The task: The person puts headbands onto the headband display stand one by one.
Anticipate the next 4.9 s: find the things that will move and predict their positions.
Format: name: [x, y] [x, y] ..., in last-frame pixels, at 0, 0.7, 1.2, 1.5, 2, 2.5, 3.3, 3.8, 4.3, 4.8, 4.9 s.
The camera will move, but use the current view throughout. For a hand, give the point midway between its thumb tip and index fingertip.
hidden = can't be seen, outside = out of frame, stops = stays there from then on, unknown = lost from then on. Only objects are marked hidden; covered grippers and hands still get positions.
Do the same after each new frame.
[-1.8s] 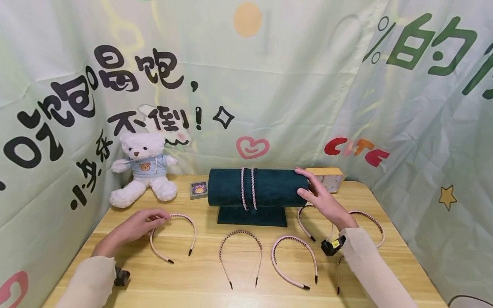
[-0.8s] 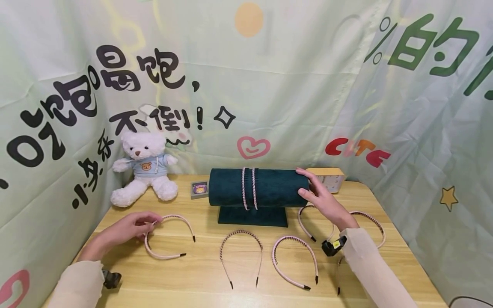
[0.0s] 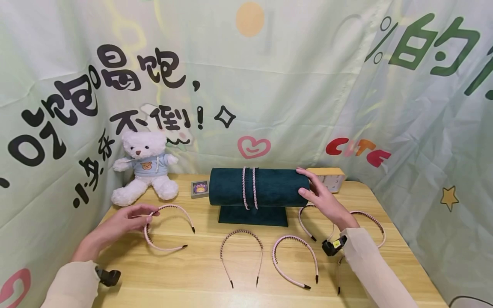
wide pink toothed headband: [149, 217] [158, 205] [166, 196] [174, 189] [191, 184] [201, 183] [211, 184] [211, 185] [214, 185] [224, 184] [226, 184]
left hand: [157, 217] [165, 201] [174, 190] [182, 181] [198, 174] [207, 173] [216, 173] [217, 175] [219, 176] [230, 176] [232, 176]

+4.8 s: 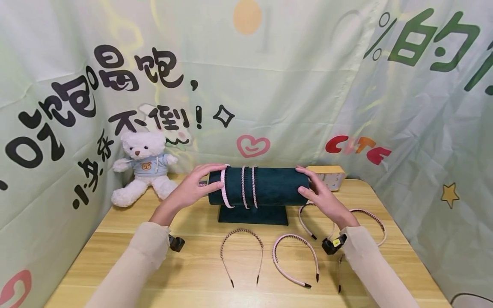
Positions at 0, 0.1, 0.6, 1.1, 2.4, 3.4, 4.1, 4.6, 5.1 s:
wide pink toothed headband: [223, 184] [225, 184] [233, 184] stops
thin pink and black wavy headband: [241, 230] [241, 230] [241, 230] [241, 230] [241, 230] [241, 230] [241, 230] [233, 234] [232, 234]
left hand: [229, 175] [231, 176] [238, 176] [241, 176] [201, 177] [213, 226] [233, 243] [226, 247] [233, 246]

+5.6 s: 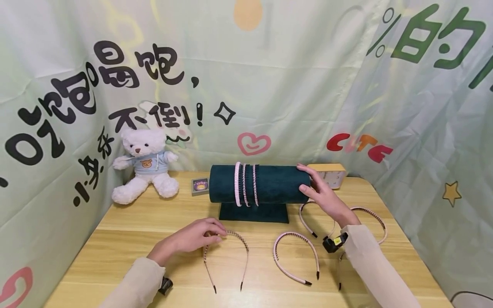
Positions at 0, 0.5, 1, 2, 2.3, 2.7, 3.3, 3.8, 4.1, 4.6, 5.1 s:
thin pink and black wavy headband: [226, 232] [223, 232] [216, 232] [207, 232] [202, 231] [192, 229] [174, 221] [166, 206] [174, 197] [187, 185] [202, 182]
left hand: [228, 238] [225, 238] [220, 238] [214, 235] [210, 235] [200, 231] [183, 221] [176, 205] [182, 192] [194, 177] [206, 172]

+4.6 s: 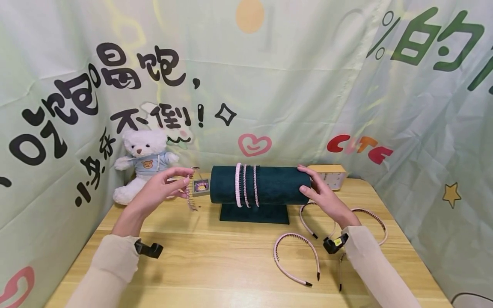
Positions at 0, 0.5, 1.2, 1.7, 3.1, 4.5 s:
thin pink and black wavy headband: [188, 186] [203, 183] [209, 184] [211, 184] [225, 184] [229, 184]
left hand: [195, 177] [207, 172] [215, 170] [215, 169] [231, 174] [227, 174]

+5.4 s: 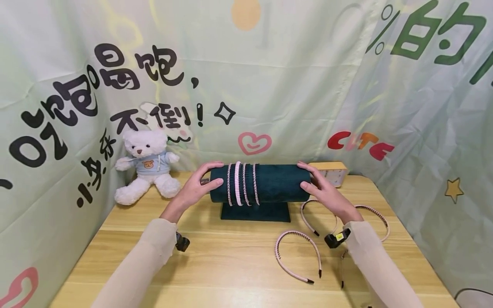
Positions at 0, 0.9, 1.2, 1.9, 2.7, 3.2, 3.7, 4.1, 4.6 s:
pink toothed headband: [376, 212] [376, 212] [376, 212] [371, 209] [379, 209] [384, 212] [389, 215] stops
right hand: [305, 173] [356, 185] [369, 197] [378, 214] [387, 214] [393, 214] stops

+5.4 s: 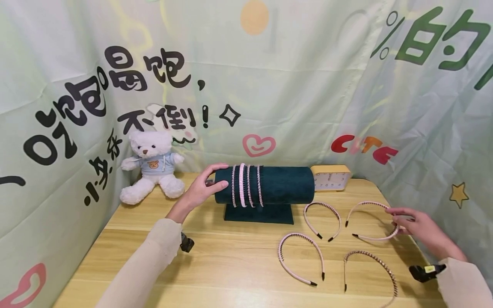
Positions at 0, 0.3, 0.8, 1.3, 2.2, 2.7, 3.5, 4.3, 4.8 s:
pink toothed headband: [394, 215] [392, 210] [384, 199] [359, 188] [320, 184] [318, 184] [318, 181] [315, 182] [310, 183]
right hand: [393, 215] [388, 206] [383, 193] [360, 184] [323, 174] [318, 173] [315, 173] [316, 176] [314, 177]

